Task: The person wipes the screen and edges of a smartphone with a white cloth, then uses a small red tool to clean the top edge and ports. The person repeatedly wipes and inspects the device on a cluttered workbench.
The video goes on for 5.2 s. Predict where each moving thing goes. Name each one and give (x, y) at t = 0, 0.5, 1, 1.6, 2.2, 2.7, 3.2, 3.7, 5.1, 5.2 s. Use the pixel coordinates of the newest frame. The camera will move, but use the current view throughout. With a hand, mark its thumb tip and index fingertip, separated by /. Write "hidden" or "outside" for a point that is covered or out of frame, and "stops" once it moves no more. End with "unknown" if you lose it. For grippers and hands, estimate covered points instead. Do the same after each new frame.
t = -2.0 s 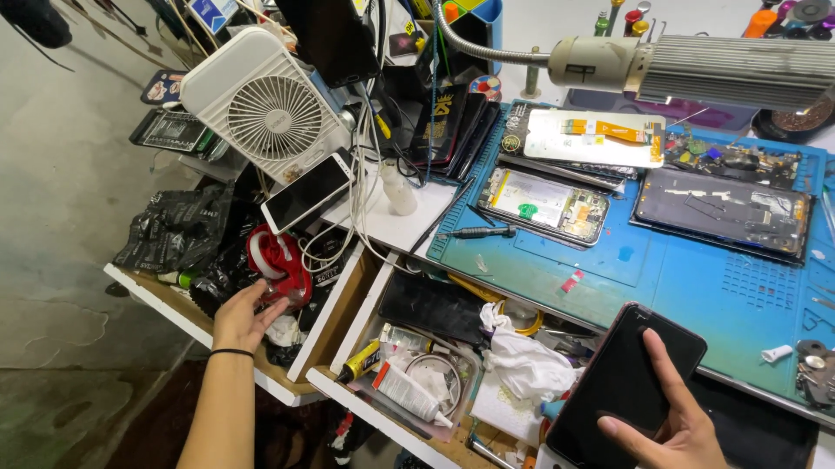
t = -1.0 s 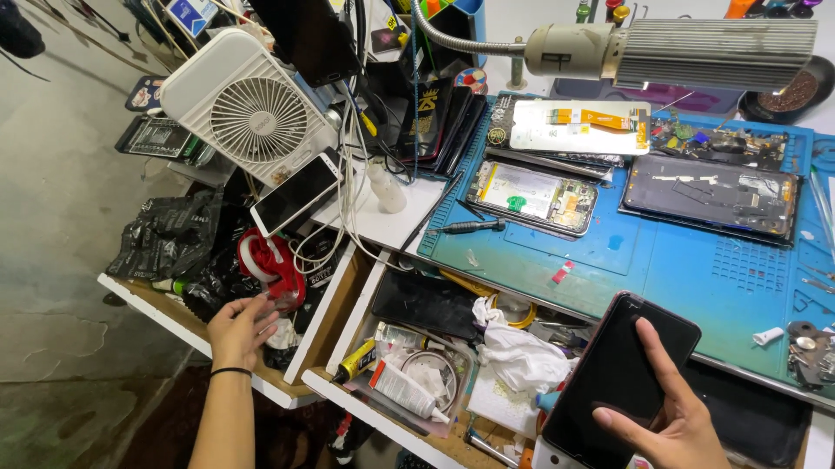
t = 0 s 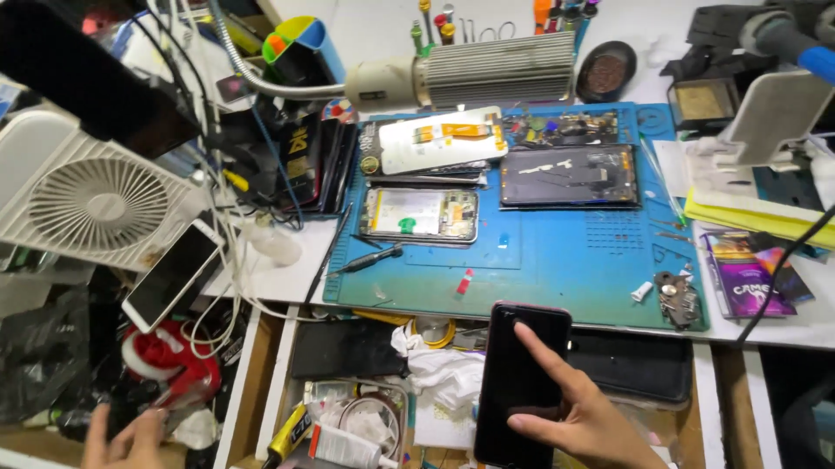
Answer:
black smartphone with pink edges: (522, 384) (496, 407) (498, 408) (499, 409) (496, 413) (491, 417) (493, 416) stops
small piece of clear tape: (180, 400) (502, 351) (505, 353) (503, 355) (502, 358) hidden hidden hidden hidden hidden
left hand: (157, 411)/(100, 409) (502, 351)/(488, 293) (508, 358)/(477, 287) (510, 356)/(465, 280) (507, 358)/(450, 278) (478, 326)/(480, 276) (500, 359)/(487, 362) (500, 368)/(486, 362) (499, 362)/(488, 364) (499, 362)/(486, 360)
right hand: (513, 421)/(520, 326) (504, 459)/(471, 376) (507, 460)/(474, 381) (505, 453)/(472, 380) (503, 461)/(471, 393) (505, 468)/(464, 400) outside/(466, 396) (502, 466)/(466, 393) (499, 450)/(468, 385) (499, 447)/(467, 385)

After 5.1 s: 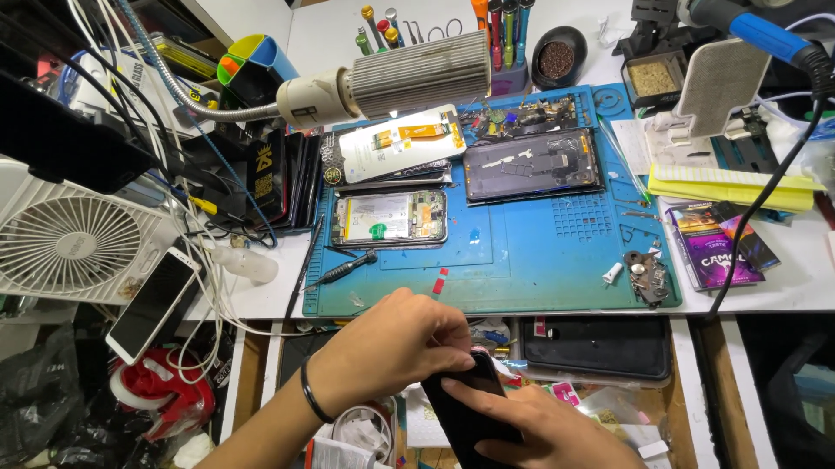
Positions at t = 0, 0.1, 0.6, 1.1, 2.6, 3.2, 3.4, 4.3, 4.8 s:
right hand: (479, 449)/(443, 387) (479, 446)/(442, 387) (480, 448)/(442, 385) (482, 455)/(446, 387) (482, 456)/(443, 401) (481, 449)/(441, 409) (481, 448)/(443, 408) (482, 443)/(443, 395) (485, 440)/(446, 397)

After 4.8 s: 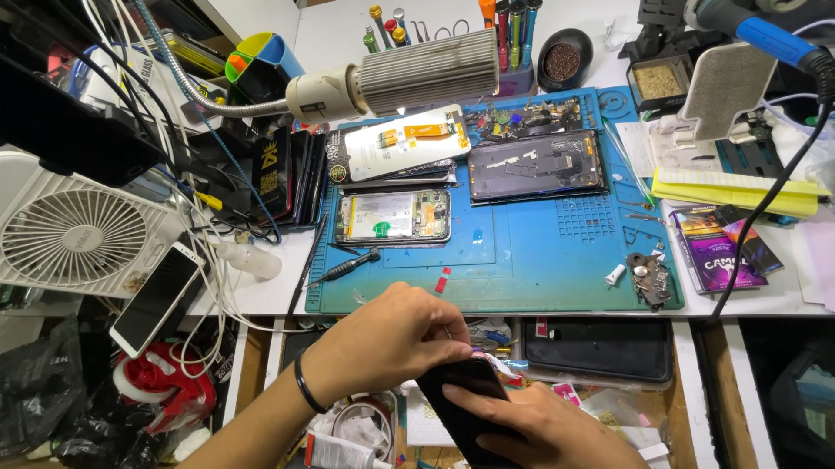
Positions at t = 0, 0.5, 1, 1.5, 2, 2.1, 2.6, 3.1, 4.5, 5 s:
black smartphone with pink edges: (472, 414) (467, 417) (465, 414) (453, 434) (451, 454) (455, 442) (493, 394) (497, 392) (498, 392) (506, 382)
left hand: (469, 351)/(460, 361) (472, 362)/(460, 369) (474, 374)/(466, 378) (463, 416)/(466, 412) (472, 418)/(523, 373) (481, 406)/(520, 377) (454, 296)/(483, 302) (516, 337)/(525, 324) (525, 331)/(535, 283) (486, 287)/(494, 245)
right hand: (485, 438)/(447, 394) (482, 442)/(447, 407) (481, 444)/(449, 414) (471, 465)/(429, 443) (473, 455)/(452, 446) (467, 456)/(429, 431) (499, 447)/(481, 363) (498, 439)/(478, 365) (500, 439)/(480, 366) (506, 427)/(499, 347)

